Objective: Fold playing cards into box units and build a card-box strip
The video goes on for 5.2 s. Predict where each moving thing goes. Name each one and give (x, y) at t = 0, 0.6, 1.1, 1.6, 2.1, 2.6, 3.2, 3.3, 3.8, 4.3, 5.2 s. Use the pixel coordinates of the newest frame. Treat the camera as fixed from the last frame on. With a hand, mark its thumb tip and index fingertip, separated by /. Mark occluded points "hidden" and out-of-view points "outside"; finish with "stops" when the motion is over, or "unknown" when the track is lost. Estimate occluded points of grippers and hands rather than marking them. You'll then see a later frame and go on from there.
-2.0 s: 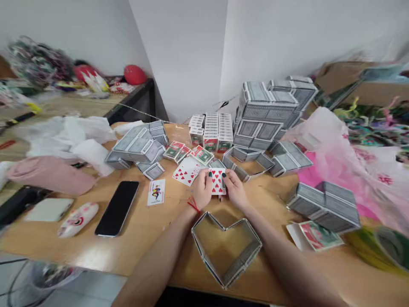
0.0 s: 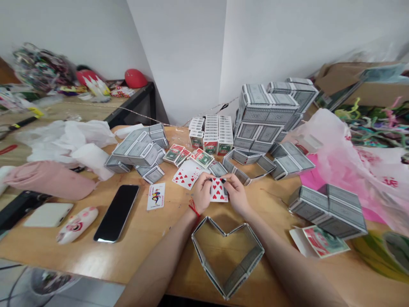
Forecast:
red hearts playing card: (218, 190) (217, 191) (216, 190) (219, 192) (220, 191) (219, 193) (214, 188) (214, 187) (211, 186) (213, 186) (213, 183)
left hand: (209, 182)/(213, 182) (211, 181)/(217, 177) (213, 180)/(219, 177) (217, 181)/(220, 177) (220, 182)/(223, 178) (222, 184)/(224, 181) (211, 175)/(212, 182) (211, 176)/(212, 182) (209, 175)/(212, 177) stops
right hand: (224, 184)/(221, 181) (225, 185)/(223, 185) (224, 186)/(223, 189) (225, 188)/(223, 191) (225, 185)/(229, 184) (225, 188)/(227, 190) (216, 178)/(219, 182) (216, 178)/(218, 183) (214, 177)/(213, 183) (211, 181)/(214, 185) (217, 183)/(213, 181)

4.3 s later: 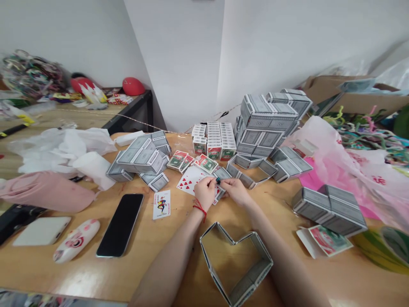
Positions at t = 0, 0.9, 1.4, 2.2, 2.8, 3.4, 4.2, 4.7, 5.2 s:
red hearts playing card: (219, 191) (219, 188) (225, 182) (223, 184) (225, 183) (224, 181) (221, 182) (224, 179) (225, 180)
left hand: (214, 180)/(218, 183) (215, 180)/(219, 180) (221, 182)/(223, 181) (214, 186)/(221, 181) (221, 184)/(224, 182) (219, 182)/(222, 181) (212, 181)/(218, 176) (218, 181)/(216, 174) (217, 181)/(215, 180)
right hand: (217, 185)/(220, 190) (224, 188)/(219, 186) (232, 185)/(225, 184) (233, 187)/(226, 185) (231, 184)/(229, 184) (231, 185)/(226, 180) (229, 184)/(225, 181) (234, 177)/(233, 182) (234, 178)/(231, 175)

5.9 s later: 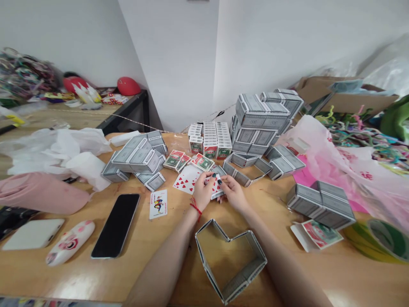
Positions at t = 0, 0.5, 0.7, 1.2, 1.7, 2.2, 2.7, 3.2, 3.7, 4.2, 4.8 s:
left hand: (214, 178)/(214, 175) (209, 179)/(213, 179) (209, 179)/(213, 179) (208, 179)/(211, 178) (211, 181)/(215, 179) (210, 182)/(214, 180) (211, 182)/(215, 181) (209, 183)/(213, 183) (206, 183)/(211, 183) (207, 183)/(212, 185) (215, 179)/(216, 178)

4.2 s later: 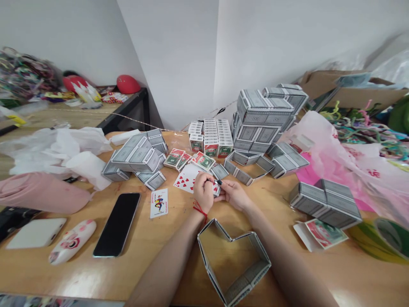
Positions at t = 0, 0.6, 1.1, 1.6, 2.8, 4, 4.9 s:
red hearts playing card: (215, 187) (219, 181) stops
left hand: (208, 181)/(213, 184) (216, 178)/(217, 177) (216, 178)/(216, 177) (215, 179)/(218, 178) (216, 177)/(214, 179) (220, 183)/(222, 179) (219, 180)/(221, 179)
right hand: (219, 184)/(217, 188) (224, 181)/(219, 181) (222, 178)/(218, 178) (224, 179)/(219, 179) (223, 183)/(219, 179) (226, 178)/(226, 175) (226, 181)/(222, 180)

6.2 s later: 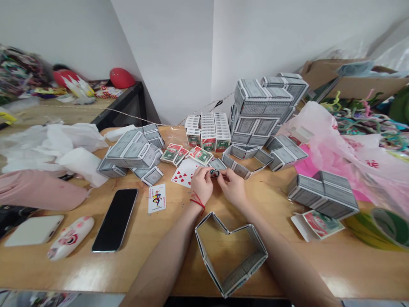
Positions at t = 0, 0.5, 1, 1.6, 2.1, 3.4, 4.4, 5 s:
right hand: (220, 176)/(217, 176) (223, 176)/(222, 173) (227, 174)/(221, 173) (228, 175)/(221, 171) (225, 174)/(224, 166) (222, 177)/(216, 174) (222, 175)/(220, 175) (219, 178)/(217, 178)

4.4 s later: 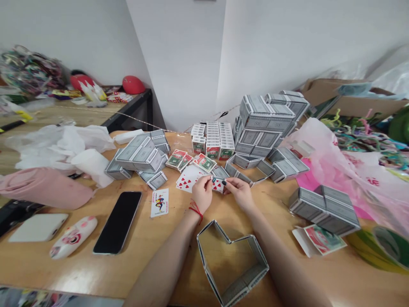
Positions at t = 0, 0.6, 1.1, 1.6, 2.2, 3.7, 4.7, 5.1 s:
left hand: (210, 182)/(214, 178) (217, 185)/(215, 183) (215, 186)/(218, 180) (217, 191)/(218, 174) (213, 189)/(215, 176) (213, 186)/(218, 179) (216, 187)/(217, 178) (212, 184)/(215, 176)

